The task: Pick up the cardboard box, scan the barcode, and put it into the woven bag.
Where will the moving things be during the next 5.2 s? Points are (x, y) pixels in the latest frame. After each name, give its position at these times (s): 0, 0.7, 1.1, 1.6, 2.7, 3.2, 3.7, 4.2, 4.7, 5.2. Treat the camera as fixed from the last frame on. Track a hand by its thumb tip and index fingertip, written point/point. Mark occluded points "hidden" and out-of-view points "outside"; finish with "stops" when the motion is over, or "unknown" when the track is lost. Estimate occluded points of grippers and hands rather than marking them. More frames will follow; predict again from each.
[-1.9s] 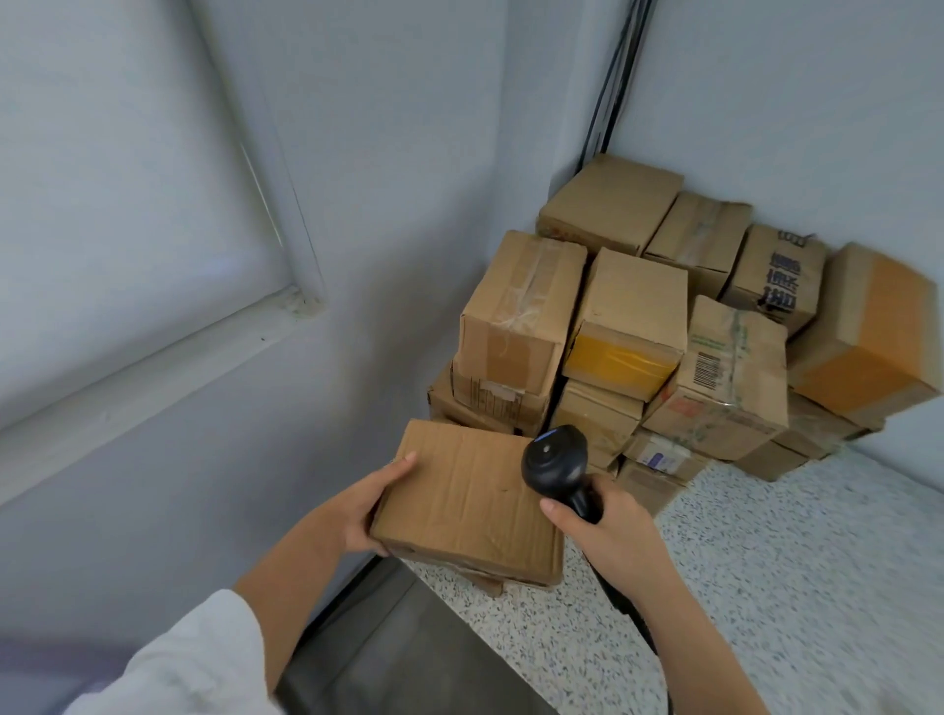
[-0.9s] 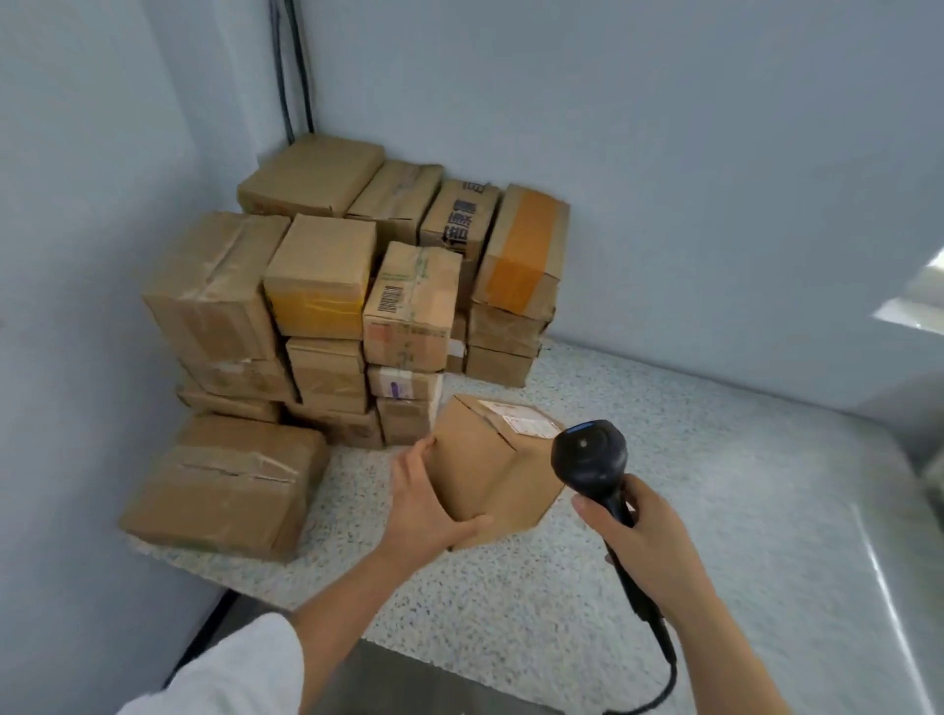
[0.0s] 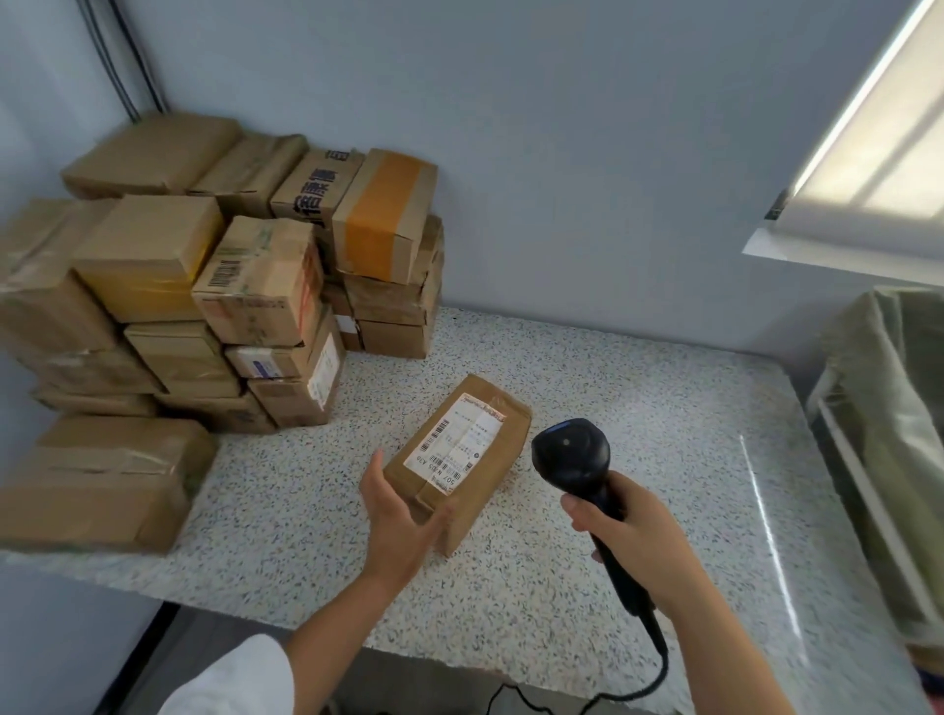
black handheld barcode scanner: (580, 470) (518, 489) (513, 493) (516, 492) outside outside outside outside outside outside
plain cardboard box with white label on its narrow side: (460, 460) (480, 449) (477, 449) (481, 450) (720, 517) outside outside outside outside (877, 479)
left hand: (472, 497)/(374, 447) (488, 528)/(419, 462) (489, 527)/(421, 459) (490, 526)/(434, 453) (688, 594)/(673, 458) outside outside outside outside outside/(921, 479)
right hand: (557, 499)/(567, 502) (502, 518)/(513, 524) (496, 526)/(517, 526) (500, 528)/(520, 525) outside outside outside outside outside outside

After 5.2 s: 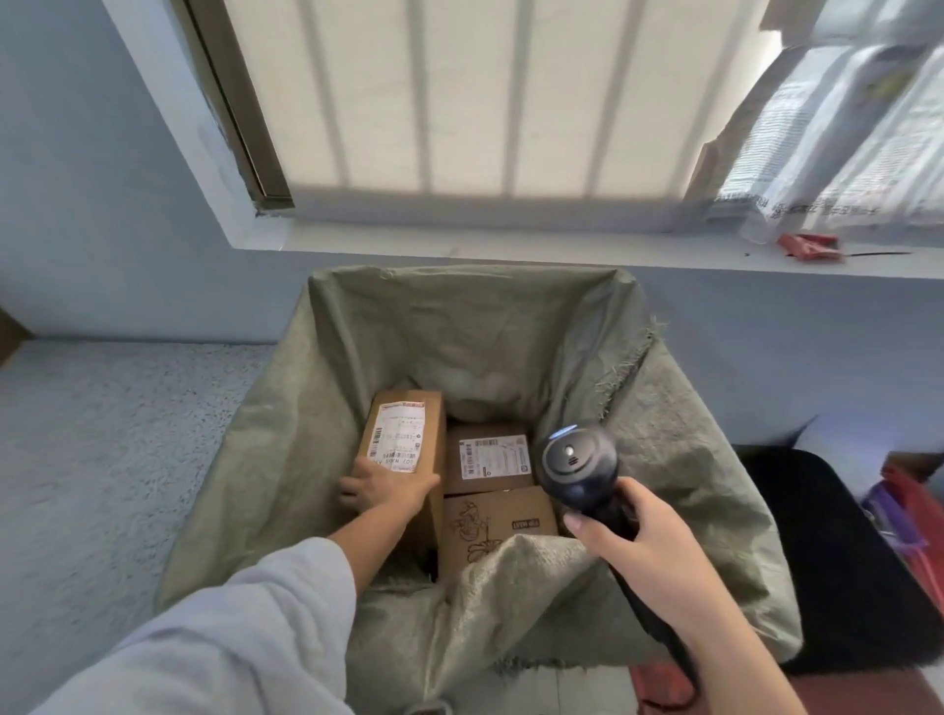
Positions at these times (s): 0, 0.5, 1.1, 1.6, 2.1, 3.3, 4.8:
black handheld barcode scanner: (586, 478) (577, 463) (561, 467) (541, 483) (317, 544) outside outside
plain cardboard box with white label on its narrow side: (404, 460) (407, 467) (408, 481) (410, 487) (410, 487) hidden hidden
left hand: (436, 476)/(358, 463) (441, 507)/(367, 465) (429, 518)/(425, 452) (433, 504)/(397, 457) (258, 584)/(233, 511) outside outside
right hand: (561, 518)/(580, 516) (555, 500)/(568, 492) (540, 505)/(557, 498) (520, 523)/(534, 512) (294, 601)/(316, 563) outside outside

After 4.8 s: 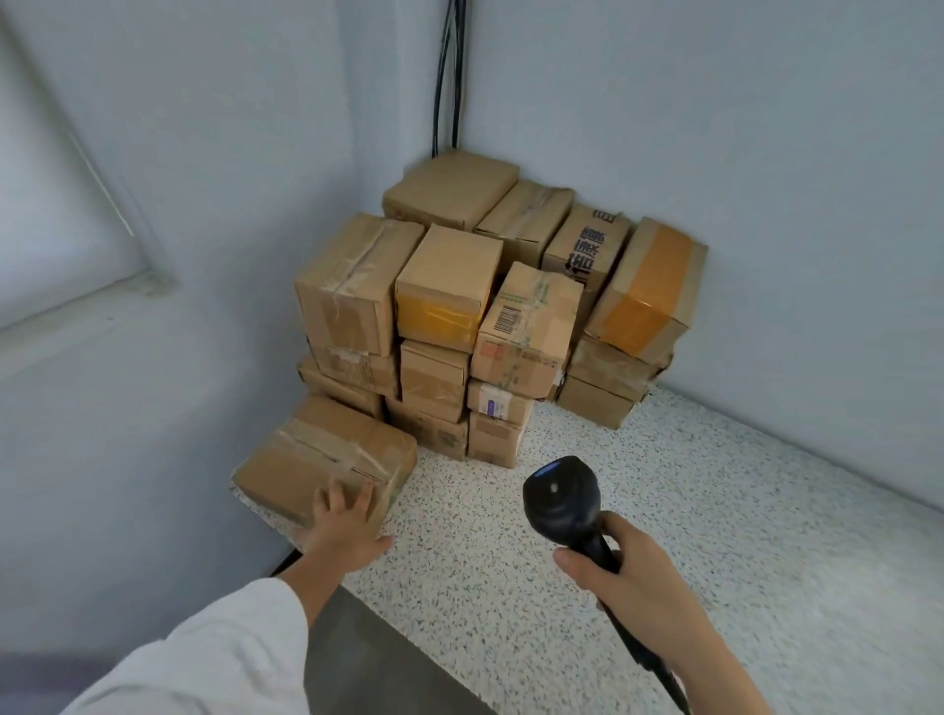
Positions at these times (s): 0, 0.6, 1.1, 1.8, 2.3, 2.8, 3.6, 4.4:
black handheld barcode scanner: (569, 513) (655, 581) (859, 698) outside (737, 645) (719, 632) outside outside
flat taped cardboard box with white label: (325, 464) (418, 546) (566, 580) (571, 570) (576, 591) (614, 571) (715, 580) (677, 574)
left hand: (395, 532)/(369, 475) (503, 683)/(476, 586) outside/(628, 643) (668, 664)/(609, 579) (565, 573)/(510, 560) (588, 549)/(557, 523) outside/(775, 603) (725, 665)/(691, 555)
right hand: (548, 552)/(567, 542) (637, 628)/(656, 621) outside outside (722, 680)/(736, 677) (702, 663)/(712, 659) outside outside

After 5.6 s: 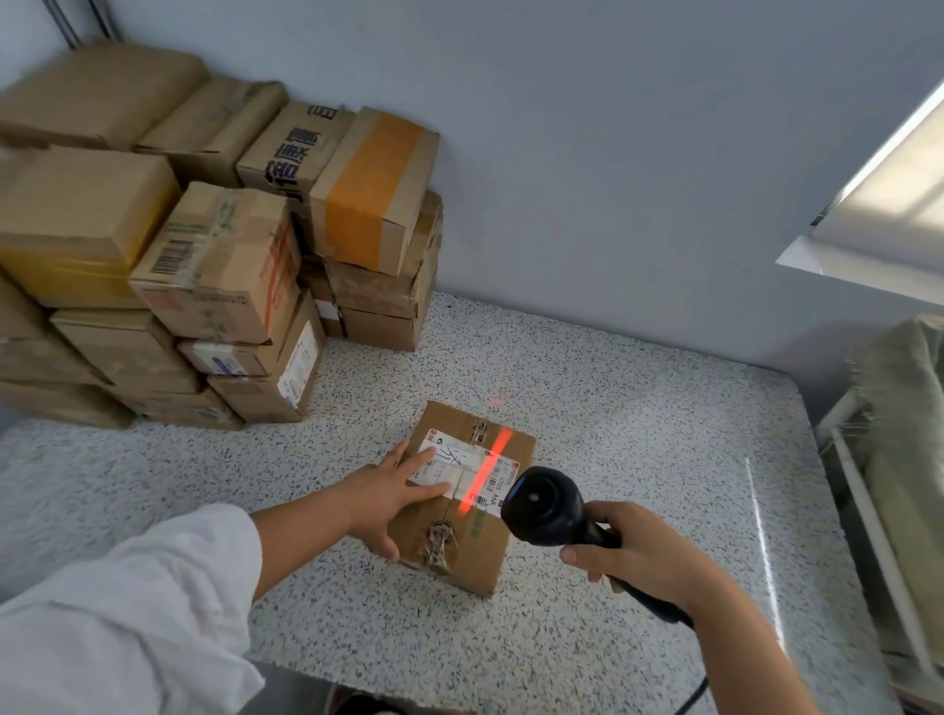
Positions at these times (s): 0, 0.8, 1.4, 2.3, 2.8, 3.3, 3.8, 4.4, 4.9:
black handheld barcode scanner: (555, 513) (557, 513) (564, 516) (523, 530) (628, 553) outside hidden outside outside
flat taped cardboard box with white label: (462, 494) (463, 494) (454, 491) (462, 497) (546, 470) outside outside outside outside
left hand: (396, 554)/(448, 478) (394, 554)/(448, 476) (514, 546)/(433, 453) (430, 499)/(417, 516) (493, 474)/(473, 458) (922, 588)/(867, 527) outside outside outside
right hand: (557, 554)/(560, 543) (561, 550)/(569, 539) (564, 556)/(572, 539) (512, 565)/(520, 553) (598, 584)/(618, 561) outside unknown

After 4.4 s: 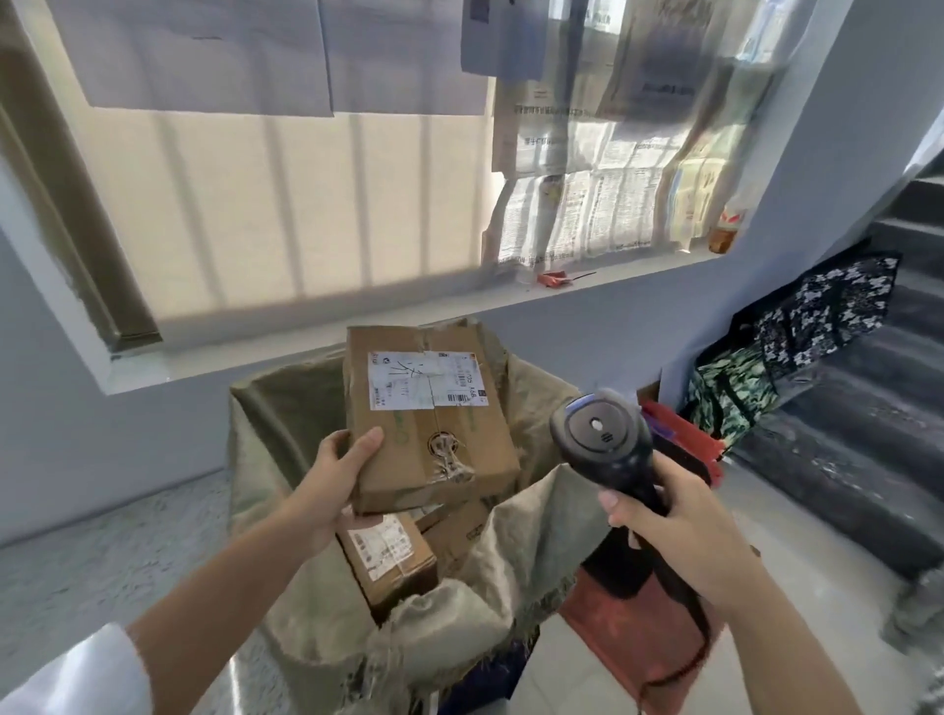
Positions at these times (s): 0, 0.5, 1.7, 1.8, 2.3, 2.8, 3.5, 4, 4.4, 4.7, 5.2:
black handheld barcode scanner: (611, 453) (607, 403) (573, 379) (575, 381) (592, 389) (537, 480) outside hidden hidden hidden hidden
flat taped cardboard box with white label: (428, 416) (414, 474) (447, 494) (434, 499) (434, 499) (434, 499) (434, 499) hidden hidden hidden hidden
left hand: (382, 435)/(358, 433) (409, 472)/(377, 489) (466, 512)/(464, 488) (463, 531)/(455, 518) (470, 478)/(459, 469) (440, 573)/(411, 542) unknown
right hand: (594, 494)/(598, 476) (602, 431)/(596, 412) (571, 405)/(572, 390) (572, 406)/(576, 397) (592, 416)/(587, 401) (546, 525)/(536, 493) outside unknown

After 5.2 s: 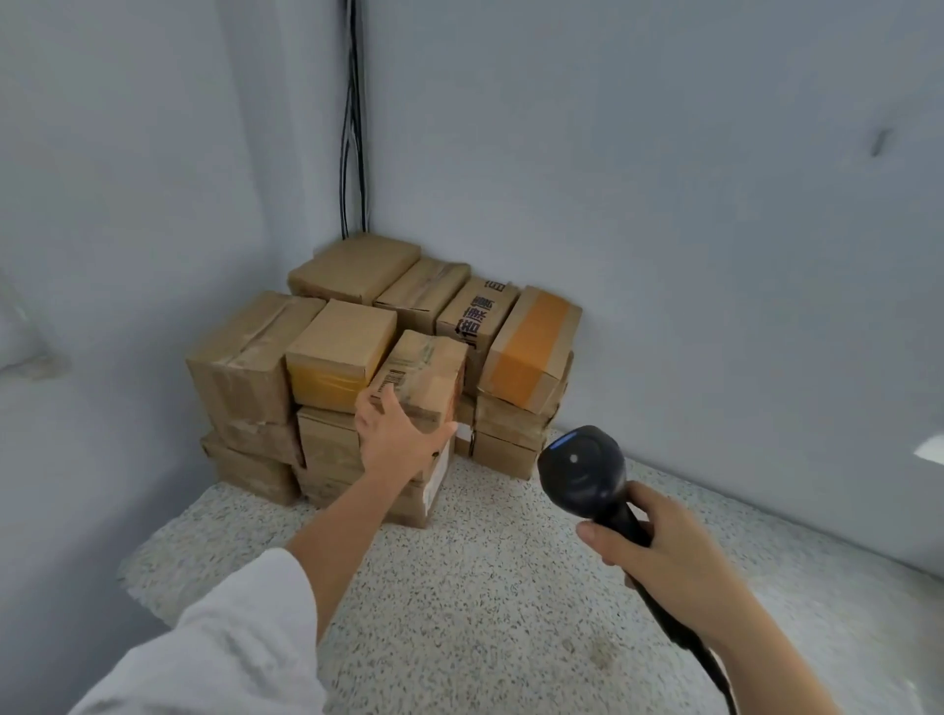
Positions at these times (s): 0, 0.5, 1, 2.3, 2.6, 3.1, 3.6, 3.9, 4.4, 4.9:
black handheld barcode scanner: (590, 482) (601, 478) (646, 553) (700, 651) (699, 656) (681, 703) (670, 704) (668, 700) (673, 699) (711, 669)
small cardboard box with barcode and red print: (417, 379) (422, 385) (495, 555) (551, 629) (544, 622) (533, 635) (532, 638) (530, 637) (531, 636) (560, 604)
left hand: (451, 422)/(385, 382) (447, 427)/(380, 391) (525, 642)/(445, 556) (554, 650)/(547, 614) (561, 663)/(535, 600) (528, 665)/(500, 609) (530, 661)/(511, 606) (528, 658)/(512, 606) (526, 655)/(506, 611) (553, 638)/(520, 577)
right hand: (570, 525)/(586, 506) (582, 517)/(598, 501) (633, 592)/(638, 570) (688, 692)/(698, 668) (692, 702)/(695, 681) outside outside outside outside outside/(705, 679)

